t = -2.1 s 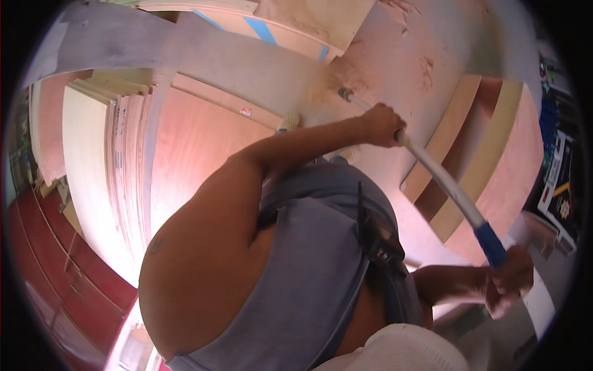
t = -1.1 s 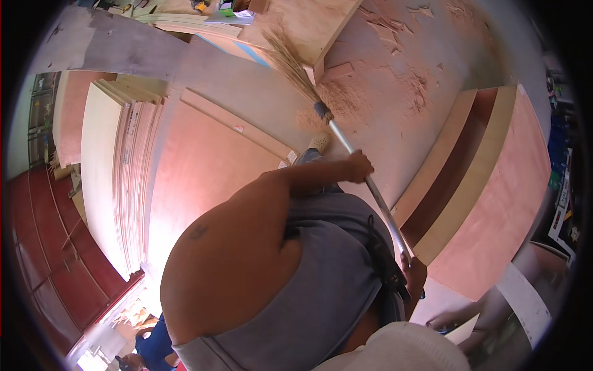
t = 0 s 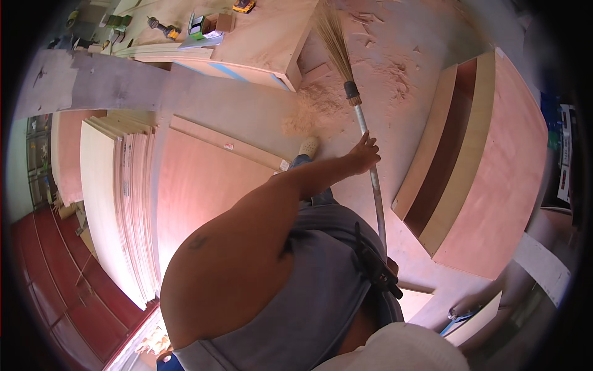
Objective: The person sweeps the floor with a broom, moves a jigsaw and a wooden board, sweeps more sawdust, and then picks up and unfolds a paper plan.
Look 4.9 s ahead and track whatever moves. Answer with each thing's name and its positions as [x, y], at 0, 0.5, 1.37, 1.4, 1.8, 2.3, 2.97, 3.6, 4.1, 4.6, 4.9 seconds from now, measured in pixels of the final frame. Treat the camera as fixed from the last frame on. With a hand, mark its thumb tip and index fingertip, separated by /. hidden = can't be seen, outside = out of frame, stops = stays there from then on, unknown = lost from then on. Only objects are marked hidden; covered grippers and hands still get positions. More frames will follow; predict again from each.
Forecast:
straw broom with silver handle and blue grip: [363, 127] [307, 112] [313, 135] [305, 138] [341, 135] [327, 113] [357, 85] [313, 133] [391, 175] [369, 196] [375, 169]
left hand: [367, 165]/[372, 162] [319, 141]/[325, 130] [326, 163]/[330, 160] [317, 165]/[322, 161] [345, 167]/[350, 164] [337, 144]/[341, 141] [361, 122]/[365, 119] [325, 162]/[330, 159] [412, 217]/[411, 207] [356, 188]/[354, 182] [366, 164]/[368, 158]
right hand: [382, 252]/[381, 266] [359, 229]/[363, 239] [364, 254]/[365, 261] [364, 253]/[364, 259] [364, 248]/[365, 258] [360, 236]/[365, 246] [369, 212]/[371, 230] [367, 249]/[371, 264] [485, 319]/[480, 325] [487, 278]/[483, 267] [429, 224]/[434, 223]

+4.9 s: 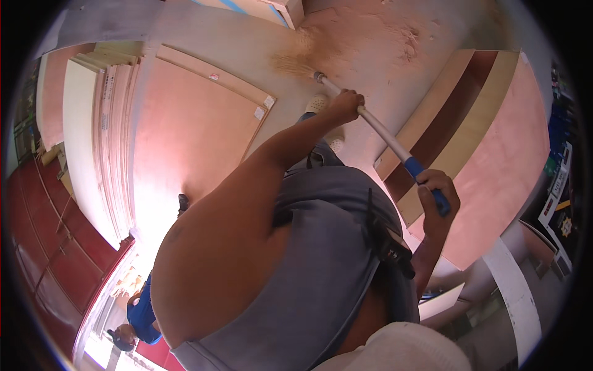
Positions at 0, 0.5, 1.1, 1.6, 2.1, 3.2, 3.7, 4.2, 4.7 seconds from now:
straw broom with silver handle and blue grip: [366, 115] [399, 55] [380, 75] [329, 30] [349, 34] [396, 44] [439, 32] [415, 58] [452, 28]
left hand: [356, 111]/[360, 106] [392, 59]/[397, 56] [386, 90]/[370, 83] [349, 49]/[339, 46] [355, 47]/[351, 44] [393, 59]/[393, 56] [430, 44]/[429, 38] [393, 63]/[389, 60] [424, 29]/[421, 22]
right hand: [419, 189]/[425, 189] [447, 125]/[451, 122] [564, 227]/[554, 222] [392, 76]/[415, 69] [444, 50]/[455, 59] [493, 84]/[495, 90] [573, 177]/[564, 175] [504, 106]/[502, 109] [533, 93]/[529, 93]

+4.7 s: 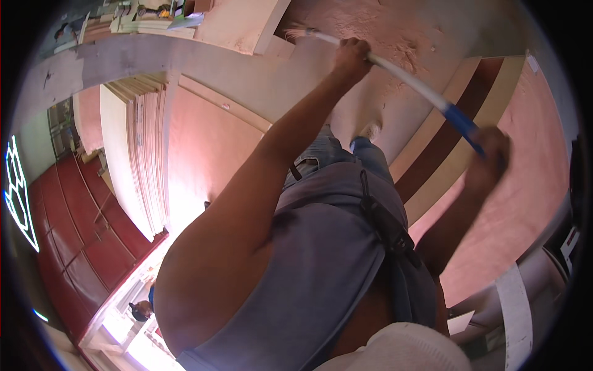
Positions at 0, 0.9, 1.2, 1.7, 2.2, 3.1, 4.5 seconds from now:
straw broom with silver handle and blue grip: [378, 61] [346, 26] [375, 8] [390, 51] [397, 13] [302, 176] [263, 154]
left hand: [373, 59]/[368, 52] [343, 34]/[345, 31] [380, 13]/[380, 9] [383, 63]/[387, 59] [400, 24]/[403, 21] [298, 174]/[309, 166] [278, 140]/[284, 141]
right hand: [491, 145]/[485, 144] [396, 38]/[392, 38] [389, 50]/[391, 44] [513, 105]/[497, 105] [426, 64]/[423, 61] [232, 307]/[239, 293] [157, 238]/[166, 233]

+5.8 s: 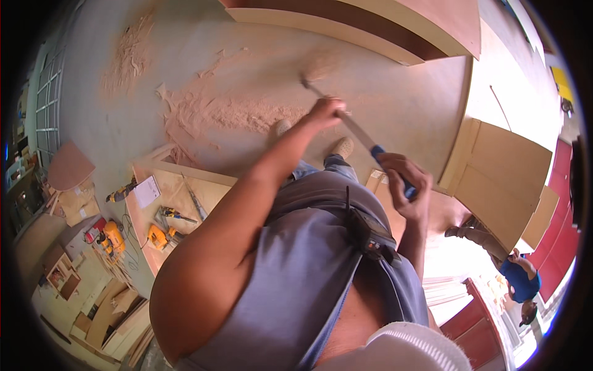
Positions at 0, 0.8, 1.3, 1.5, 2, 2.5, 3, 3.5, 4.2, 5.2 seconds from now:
straw broom with silver handle and blue grip: [347, 120] [276, 83] [388, 140] [465, 201] [407, 181] [446, 190] [285, 127] [224, 82] [271, 36] outside
left hand: [346, 115]/[339, 113] [296, 82]/[286, 79] [380, 136]/[373, 129] [451, 193]/[448, 180] [381, 163]/[381, 159] [432, 181]/[434, 176] [286, 117]/[282, 115] [251, 69]/[244, 68] [296, 45]/[294, 54] outside/[234, 4]
right hand: [393, 173]/[386, 167] [298, 144]/[290, 134] [475, 248]/[471, 238] [487, 321]/[482, 309] [450, 239]/[446, 239] [462, 259]/[463, 256] [356, 190]/[353, 185] [279, 86]/[273, 71] outside unknown

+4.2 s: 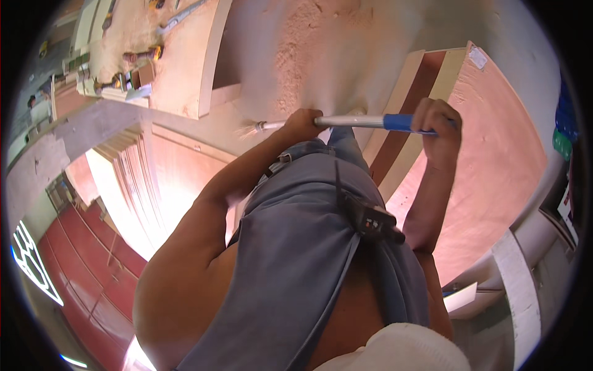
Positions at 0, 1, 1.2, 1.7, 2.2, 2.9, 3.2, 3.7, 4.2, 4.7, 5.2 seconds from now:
straw broom with silver handle and blue grip: [327, 122] [390, 103] [338, 143] [398, 115] [246, 162] [331, 94] [283, 132] [390, 36] outside outside outside
left hand: [331, 129]/[323, 124] [397, 93]/[393, 86] [353, 143]/[345, 136] [411, 112]/[406, 106] [267, 149]/[263, 148] [362, 81]/[364, 72] [304, 123]/[302, 117] [375, 51]/[378, 44] outside [436, 19]/[441, 14] outside
right hand: [434, 118]/[431, 129] [474, 263]/[468, 260] [507, 214]/[493, 222] [495, 322]/[490, 310] [284, 168]/[290, 170] [388, 309]/[396, 292] [399, 211]/[407, 199] [465, 59]/[465, 59] [485, 24]/[489, 24] unknown

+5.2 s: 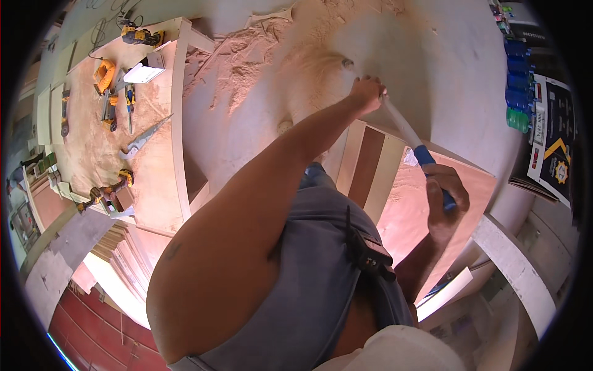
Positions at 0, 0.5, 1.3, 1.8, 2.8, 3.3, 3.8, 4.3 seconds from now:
straw broom with silver handle and blue grip: [387, 103] [396, 71] [310, 94] [332, 60] [283, 71] [215, 101] [290, 81] [317, 87]
left hand: [381, 98]/[383, 94] [380, 68]/[385, 63] [309, 97]/[313, 89] [342, 67]/[346, 60] [297, 69]/[296, 65] [223, 93]/[218, 87] [294, 83]/[292, 78] [321, 84]/[320, 79]
right hand: [431, 182]/[432, 179] [450, 182]/[454, 176] [367, 151]/[369, 151] [386, 201]/[403, 196] [292, 162]/[312, 151] [259, 167]/[266, 152] [358, 213]/[377, 197] [347, 189]/[358, 180]

